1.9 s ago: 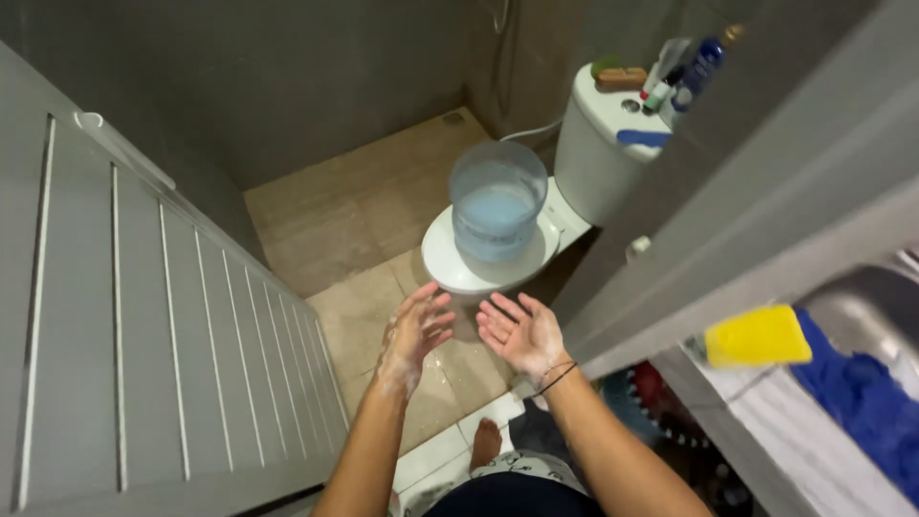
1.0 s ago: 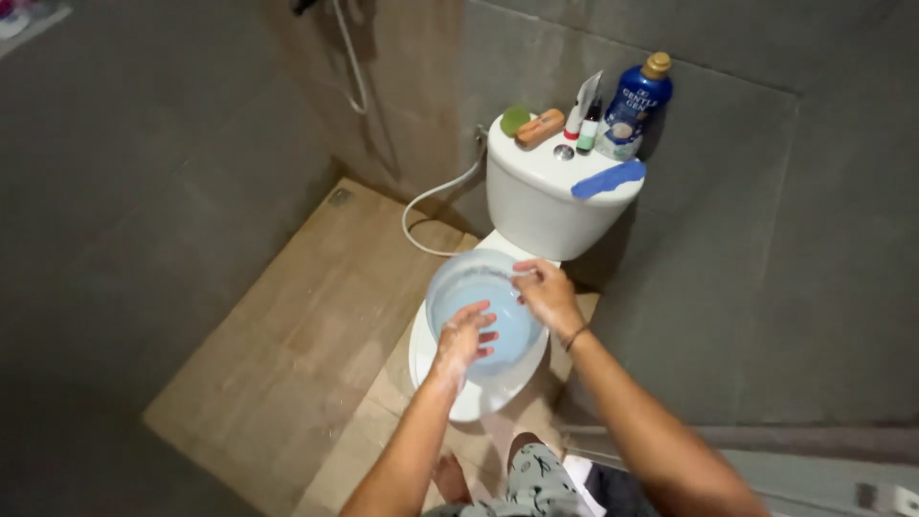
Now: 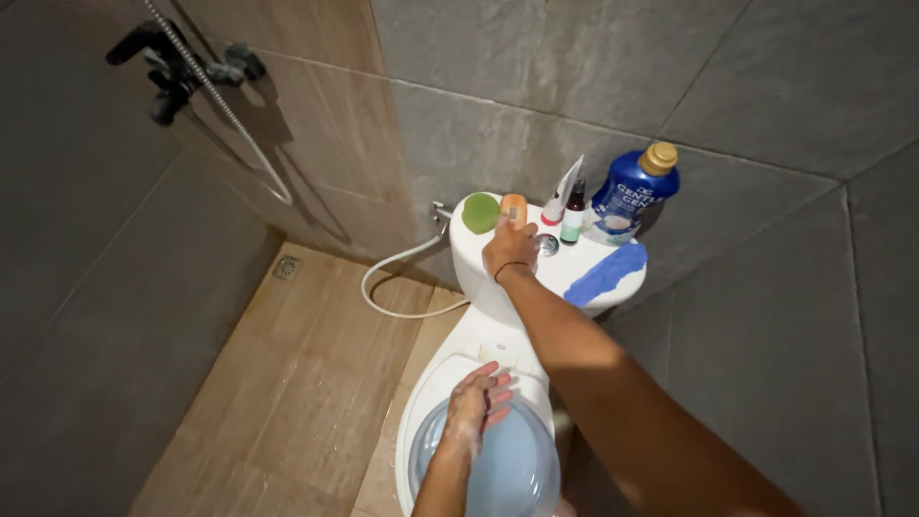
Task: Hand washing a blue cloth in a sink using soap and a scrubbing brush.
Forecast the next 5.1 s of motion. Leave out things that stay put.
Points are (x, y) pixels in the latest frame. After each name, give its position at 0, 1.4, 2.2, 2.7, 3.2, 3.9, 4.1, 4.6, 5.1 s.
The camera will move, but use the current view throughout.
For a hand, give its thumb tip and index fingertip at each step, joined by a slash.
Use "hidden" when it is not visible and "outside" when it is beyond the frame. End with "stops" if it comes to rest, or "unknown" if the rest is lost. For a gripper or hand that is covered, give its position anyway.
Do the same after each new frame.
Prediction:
wooden scrubbing brush: (513, 217) outside outside outside outside outside outside outside outside
wet blue cloth: outside outside outside outside outside (917, 418) (884, 415) outside outside
left hand: (491, 381)/(496, 365) outside outside outside outside/(898, 429) (818, 412)/(810, 415) (788, 424)/(784, 424) (853, 420)/(846, 425) outside/(890, 432)
right hand: (496, 240)/(500, 222) outside outside outside outside outside outside outside outside

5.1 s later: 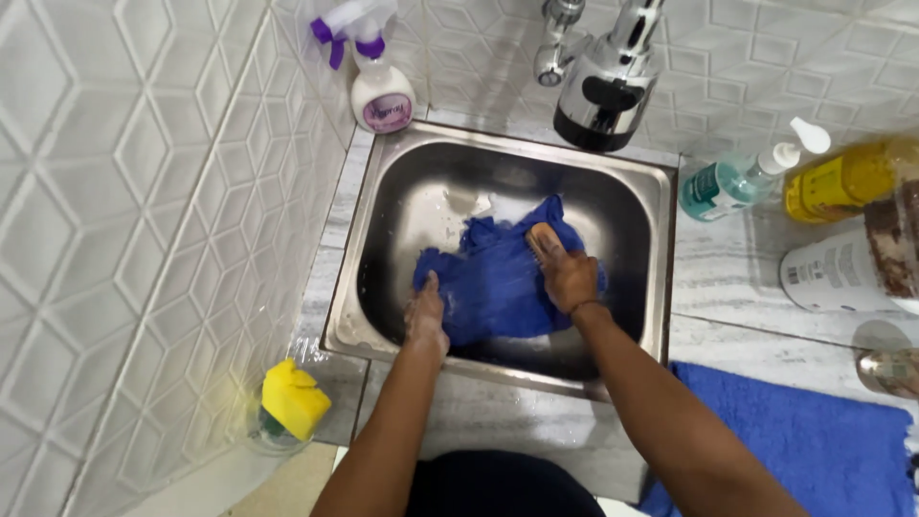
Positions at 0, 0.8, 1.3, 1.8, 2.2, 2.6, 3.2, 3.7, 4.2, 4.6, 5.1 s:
wooden scrubbing brush: (547, 247) (534, 274) (539, 256) (524, 242) (541, 259) (560, 299) (599, 277) (694, 269) (500, 265) (533, 244) (550, 253)
wet blue cloth: (498, 281) (497, 280) (501, 278) (497, 284) (508, 285) (504, 283) (511, 286) (565, 285) (505, 299) (502, 290) (508, 292)
left hand: (431, 272)/(430, 285) (462, 265)/(444, 225) (477, 266)/(462, 260) (471, 293)/(471, 284) (479, 301)/(475, 292) (494, 284)/(499, 257) (510, 259)/(514, 246) (554, 255)/(547, 248) (460, 284)/(461, 292) (471, 302)/(470, 293) (469, 300)/(472, 292)
right hand: (543, 261)/(541, 234) (525, 292)/(544, 276) (532, 260)/(560, 237) (525, 254)/(526, 230) (539, 269)/(537, 247) (552, 299)/(576, 292) (610, 288)/(586, 251) (636, 260)/(592, 227) (510, 270)/(509, 246) (528, 249)/(528, 236) (549, 262)/(567, 239)

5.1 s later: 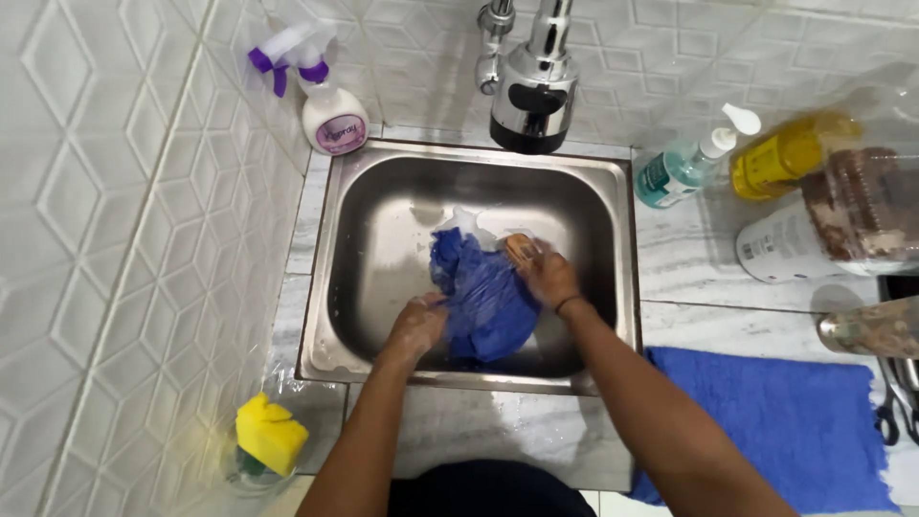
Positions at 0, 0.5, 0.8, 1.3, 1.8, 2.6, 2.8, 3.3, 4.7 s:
wooden scrubbing brush: (521, 254) (524, 278) (530, 259) (508, 221) (502, 232) (496, 261) (511, 286) (546, 218) (479, 256)
wet blue cloth: (484, 297) (482, 303) (491, 301) (491, 308) (480, 304) (465, 284) (475, 294) (485, 285) (468, 272)
left hand: (447, 309)/(449, 302) (465, 272)/(457, 278) (476, 260)/(497, 269) (482, 237)/(504, 235) (458, 229)/(483, 225) (419, 219)/(447, 217) (447, 259)/(453, 269) (447, 274)/(478, 238) (403, 220)/(501, 230)
right hand: (521, 263)/(536, 238) (524, 293)/(532, 271) (535, 246)/(538, 235) (491, 238)/(518, 201) (487, 248)/(516, 206) (483, 277)/(509, 238) (502, 277)/(519, 265) (550, 198)/(545, 194) (464, 270)/(496, 232)

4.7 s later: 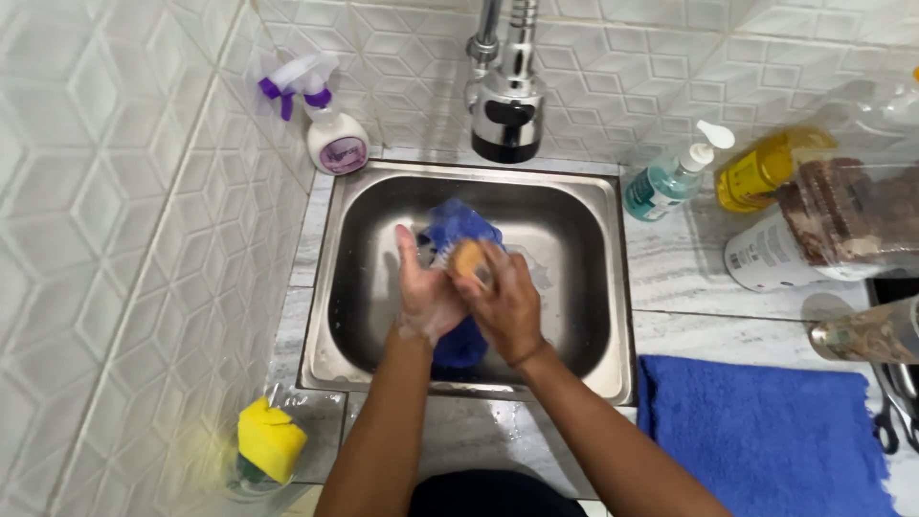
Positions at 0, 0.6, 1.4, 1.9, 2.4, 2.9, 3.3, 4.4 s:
wooden scrubbing brush: (468, 264) (509, 291) (490, 263) (485, 246) (478, 278) (469, 264) (497, 276) (463, 292)
wet blue cloth: (458, 280) (466, 304) (460, 306) (469, 304) (460, 329) (457, 333) (481, 277) (485, 283)
left hand: (396, 232)/(489, 240) (449, 253)/(477, 256) (441, 255)/(457, 256) (450, 261)/(462, 259) (440, 257)/(456, 259) (433, 240)/(449, 241) (486, 182)/(494, 168) (413, 292)/(436, 296)
right hand: (454, 278)/(484, 241) (508, 289)/(520, 274) (490, 263)/(499, 245) (493, 223)/(492, 220) (458, 294)/(493, 253) (448, 279)/(491, 235) (480, 300)/(505, 254) (449, 297)/(466, 270)

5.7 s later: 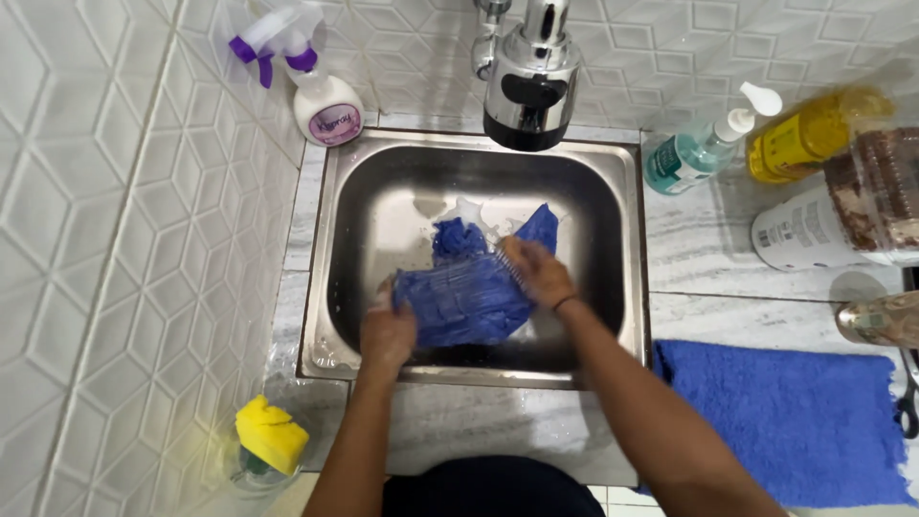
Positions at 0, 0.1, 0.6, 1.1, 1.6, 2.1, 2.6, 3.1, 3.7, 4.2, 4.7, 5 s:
wooden scrubbing brush: (514, 260) (530, 252) (550, 236) (537, 253) (508, 257) (518, 262) (488, 267) (514, 283) (548, 184) (460, 262) (435, 277) (495, 225)
wet blue cloth: (468, 292) (481, 292) (491, 280) (480, 288) (468, 285) (478, 287) (470, 295) (470, 292) (508, 270) (511, 265) (501, 265) (477, 275)
left hand: (408, 299)/(394, 284) (417, 300)/(405, 267) (479, 222)/(470, 222) (466, 326)/(440, 336) (422, 284)/(400, 288) (448, 328)/(438, 324) (437, 339)/(432, 330) (480, 301)/(464, 290) (421, 279)/(424, 275) (420, 288)/(429, 291) (400, 293)/(426, 288) (414, 284)/(414, 294)
right hand: (517, 261)/(519, 243) (528, 244)/(531, 236) (540, 240)/(551, 237) (524, 264)/(554, 255) (506, 267)/(503, 237) (510, 262)/(513, 248) (488, 289)/(484, 272) (512, 287)/(527, 282) (536, 190)/(556, 177) (461, 277)/(442, 257) (436, 291)/(421, 272) (492, 220)/(503, 201)

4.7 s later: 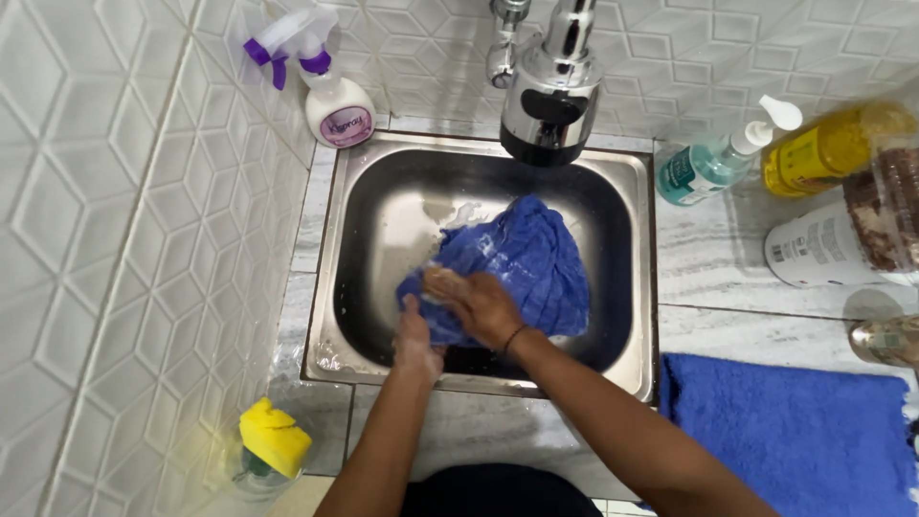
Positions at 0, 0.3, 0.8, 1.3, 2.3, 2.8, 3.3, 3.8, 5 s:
wooden scrubbing brush: (442, 284) (503, 232) (531, 247) (541, 222) (565, 235) (529, 246) (570, 237) (441, 283) (508, 264)
wet blue cloth: (508, 273) (484, 283) (490, 280) (493, 274) (503, 268) (488, 275) (489, 268) (502, 258) (482, 282)
left hand: (406, 299)/(432, 293) (420, 290)/(420, 300) (462, 267)/(443, 259) (443, 263)/(439, 274) (444, 252)/(443, 253) (442, 272)/(434, 274) (444, 325)/(417, 296) (426, 299)/(420, 300) (435, 312)/(437, 298)
right hand: (443, 298)/(428, 279) (501, 227)/(513, 208) (523, 272)/(541, 250) (521, 224)/(542, 208) (554, 245)/(576, 224) (526, 269)/(539, 253) (572, 260)/(587, 241) (439, 297)/(427, 271) (507, 272)/(515, 257)

